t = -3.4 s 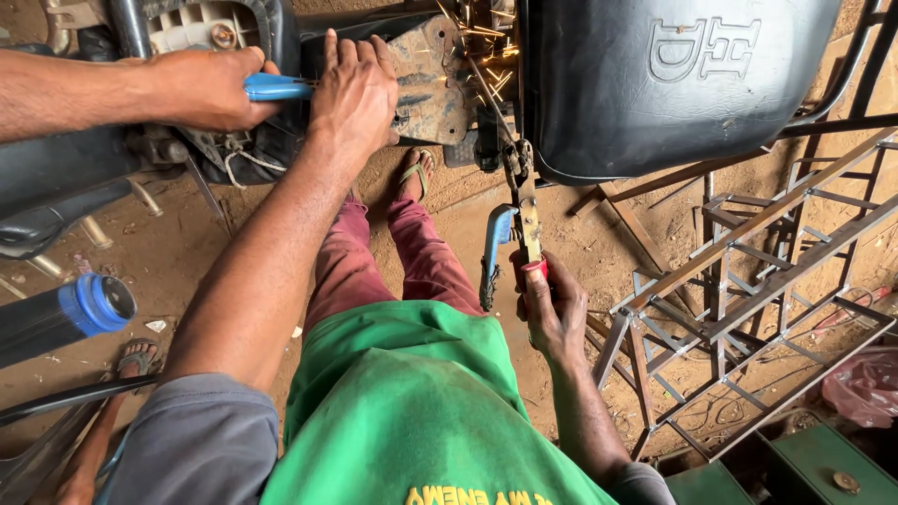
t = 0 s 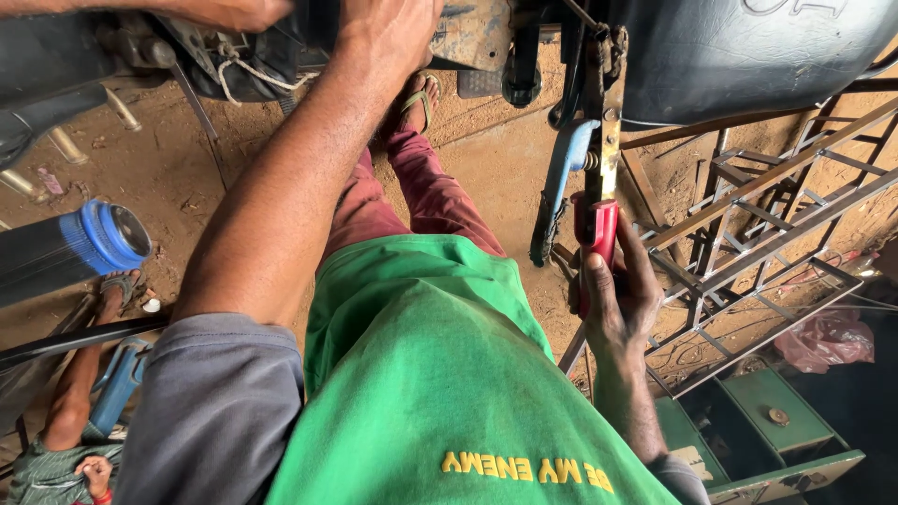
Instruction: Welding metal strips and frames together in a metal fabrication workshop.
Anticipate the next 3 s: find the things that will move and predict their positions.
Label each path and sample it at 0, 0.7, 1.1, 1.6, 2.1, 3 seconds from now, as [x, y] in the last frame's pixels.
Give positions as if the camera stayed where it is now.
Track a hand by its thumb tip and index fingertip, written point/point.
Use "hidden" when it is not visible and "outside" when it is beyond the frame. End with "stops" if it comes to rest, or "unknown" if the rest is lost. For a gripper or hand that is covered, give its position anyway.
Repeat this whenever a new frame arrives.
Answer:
welding electrode holder with red handle and blue lever: [598, 175] [624, 188] [613, 179] [600, 176] [598, 174] [608, 192]
rusty metal mounting plate: [466, 28] outside [469, 28] [470, 25] [470, 23] outside
left hand: [410, 30]/[414, 9] [421, 11]/outside [401, 54]/[394, 10] unknown
right hand: [591, 258]/[620, 216] [604, 266]/[632, 222] [599, 262]/[627, 218] [590, 257]/[618, 214] [589, 256]/[617, 215] [591, 258]/[600, 218]

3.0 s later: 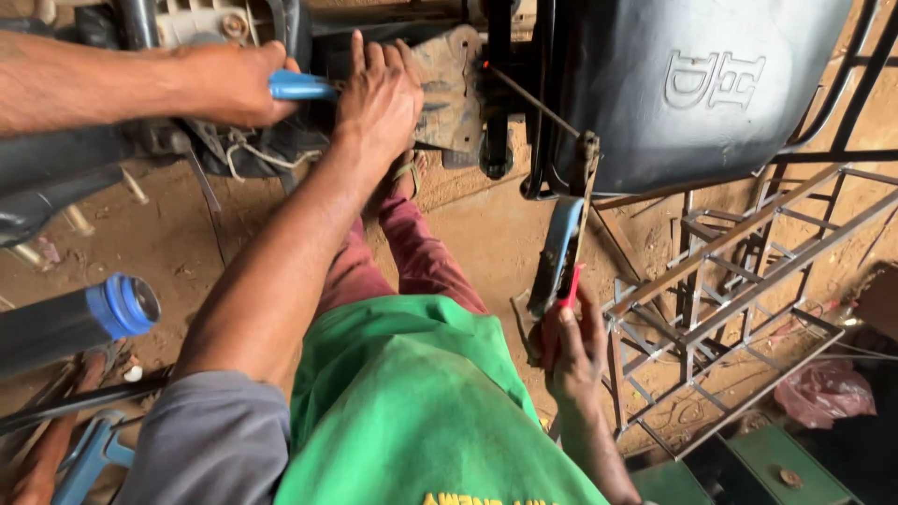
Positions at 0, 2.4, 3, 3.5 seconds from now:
welding electrode holder with red handle and blue lever: [572, 252] [554, 249] [550, 243] [546, 243]
rusty metal mounting plate: [443, 91] hidden [445, 115] [445, 100]

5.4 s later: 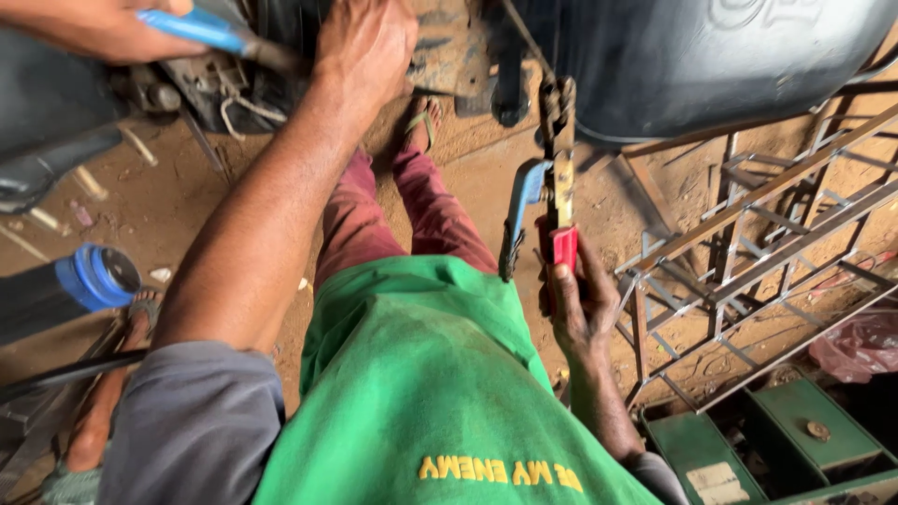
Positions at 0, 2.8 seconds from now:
welding electrode holder with red handle and blue lever: [558, 203] [646, 328]
rusty metal mounting plate: [446, 49] [419, 74]
left hand: [403, 85]/[386, 23] [371, 46]/[359, 51]
right hand: [560, 267]/[577, 229] [600, 347]/[615, 329]

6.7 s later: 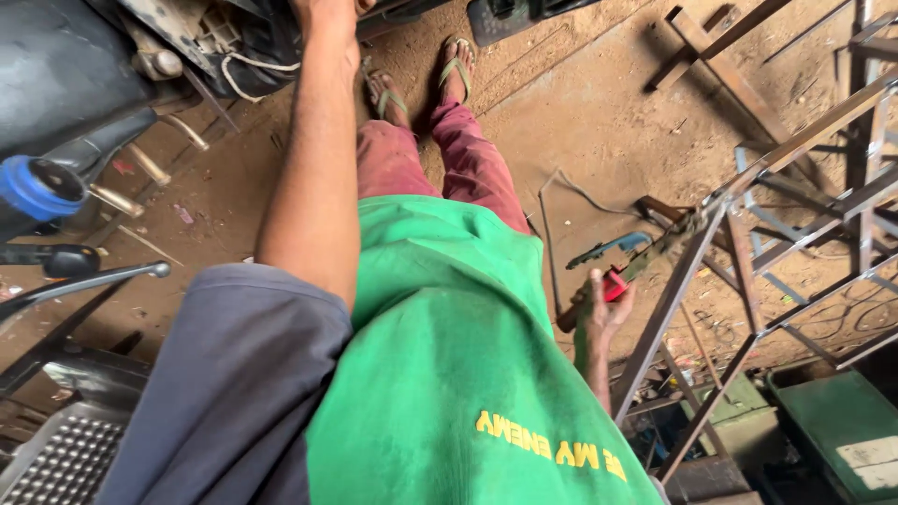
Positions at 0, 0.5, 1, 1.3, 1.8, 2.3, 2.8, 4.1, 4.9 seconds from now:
welding electrode holder with red handle and blue lever: [631, 267] [634, 248] [601, 215] [615, 245] [567, 246] [515, 197] [526, 161] [506, 150] [542, 169]
right hand: [598, 272]/[615, 270] [604, 249]/[619, 249] [578, 232]/[591, 226] [595, 253]/[609, 248] [543, 265]/[562, 258] [449, 251]/[519, 201] [464, 216]/[539, 171] [455, 203]/[527, 153] [474, 233]/[557, 198]

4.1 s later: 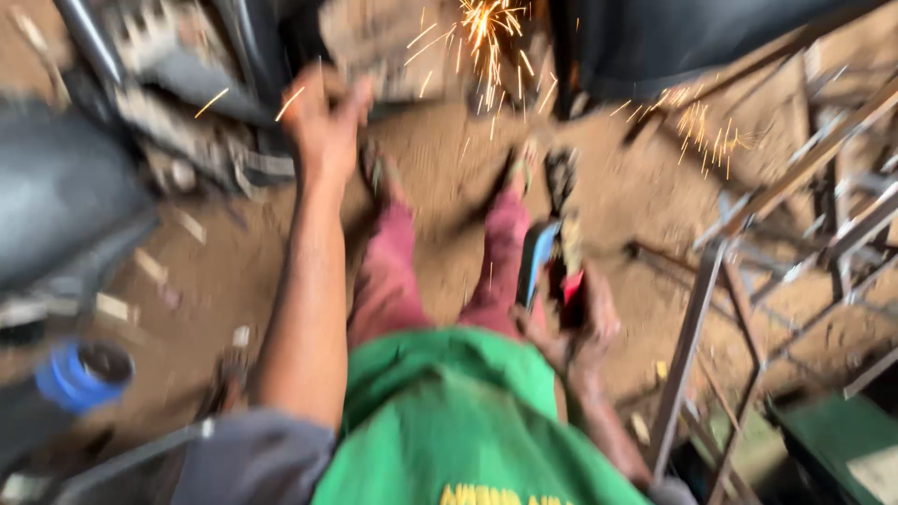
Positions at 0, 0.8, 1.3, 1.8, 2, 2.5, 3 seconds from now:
welding electrode holder with red handle and blue lever: [561, 252] [595, 266] [603, 250] [590, 249] [590, 248] [582, 245] [611, 265]
rusty metal mounting plate: [400, 39] hidden hidden hidden hidden [415, 59] [412, 77]
left hand: [369, 82]/[355, 97] [355, 90]/[347, 105] [356, 107]/[336, 107] [360, 89]/[345, 101] [363, 84]/[349, 94] [371, 80]/[360, 96] [375, 88]/[352, 104]
right hand: [513, 305]/[583, 255] [534, 333]/[611, 291] [539, 328]/[620, 291] [527, 324]/[612, 283] [528, 320]/[612, 281] [525, 321]/[604, 278] [551, 340]/[622, 290]

